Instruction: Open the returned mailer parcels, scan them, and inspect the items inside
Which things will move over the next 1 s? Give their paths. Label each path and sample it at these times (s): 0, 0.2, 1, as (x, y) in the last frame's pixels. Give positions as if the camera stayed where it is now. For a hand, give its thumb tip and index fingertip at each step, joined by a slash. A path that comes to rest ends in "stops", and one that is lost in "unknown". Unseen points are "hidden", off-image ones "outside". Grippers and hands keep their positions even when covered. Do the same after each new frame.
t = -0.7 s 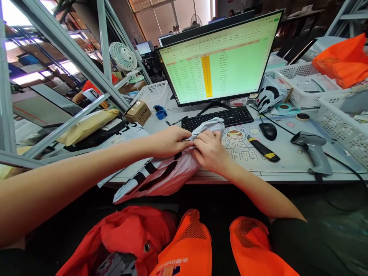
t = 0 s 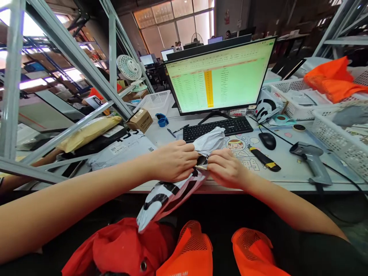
white mailer with black markings: (179, 180) (183, 181) (204, 210)
left hand: (196, 171)/(188, 168) (201, 166)/(192, 166) (137, 227)/(128, 236)
right hand: (209, 170)/(207, 172) (196, 177)/(197, 172) (267, 221)/(289, 231)

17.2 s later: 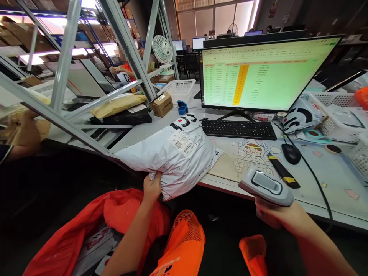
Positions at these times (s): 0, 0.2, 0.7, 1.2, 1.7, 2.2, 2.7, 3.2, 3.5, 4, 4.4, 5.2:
white mailer with shipping label: (175, 155) (174, 155) (173, 158) (175, 157) (177, 156) (181, 150) (179, 150) (178, 152) (178, 152) (178, 154) (177, 153) (173, 157)
black and yellow utility knife: (283, 172) (283, 172) (283, 172) (283, 172) (280, 168) (277, 165) (272, 166) (242, 172) (227, 171) (214, 173) (177, 176) (202, 171)
gray barcode scanner: (267, 190) (252, 177) (315, 171) (337, 183) stops
right hand: (250, 196)/(244, 185) (242, 191)/(236, 178) (300, 175)/(306, 176) (276, 147)/(277, 145) (250, 134)/(254, 132) (280, 174)/(285, 168) (277, 175)/(275, 166) (251, 177)/(247, 169) (239, 178)/(234, 170) (226, 178)/(221, 172) (193, 176)/(189, 175) (214, 173)/(214, 172)

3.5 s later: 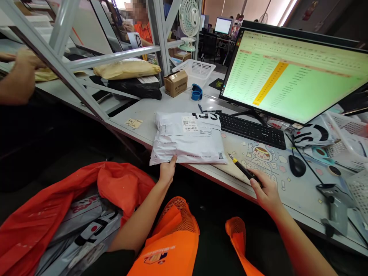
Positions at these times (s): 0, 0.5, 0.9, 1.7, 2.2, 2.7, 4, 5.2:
white mailer with shipping label: (189, 139) (188, 140) (187, 140) (181, 142) (182, 148) (172, 159) (173, 152) (214, 198)
black and yellow utility knife: (244, 170) (232, 170) (196, 165) (223, 166) (269, 172) stops
left hand: (178, 154)/(171, 164) (179, 162)/(170, 171) (176, 162)/(173, 169) (161, 158)/(159, 151) (181, 169)/(182, 163) (177, 181)/(180, 171) (161, 179)/(150, 190) (201, 200)/(206, 191)
right hand: (251, 179)/(247, 170) (238, 176)/(233, 169) (205, 166)/(200, 165) (227, 169)/(225, 167) (230, 172)/(229, 165) (184, 177)/(189, 180) (188, 136)/(192, 138) (221, 164)/(240, 182)

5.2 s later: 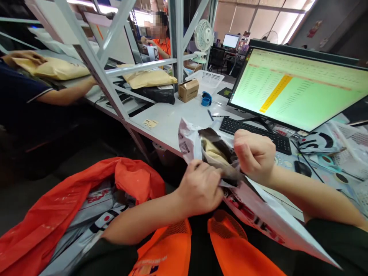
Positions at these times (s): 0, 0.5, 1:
white mailer with shipping label: (230, 176) (249, 200) (238, 187)
left hand: (216, 182)/(220, 176) (213, 208)/(196, 214) (256, 245)/(251, 231)
right hand: (240, 142)/(251, 162) (297, 206)/(317, 221) (242, 196)/(240, 192)

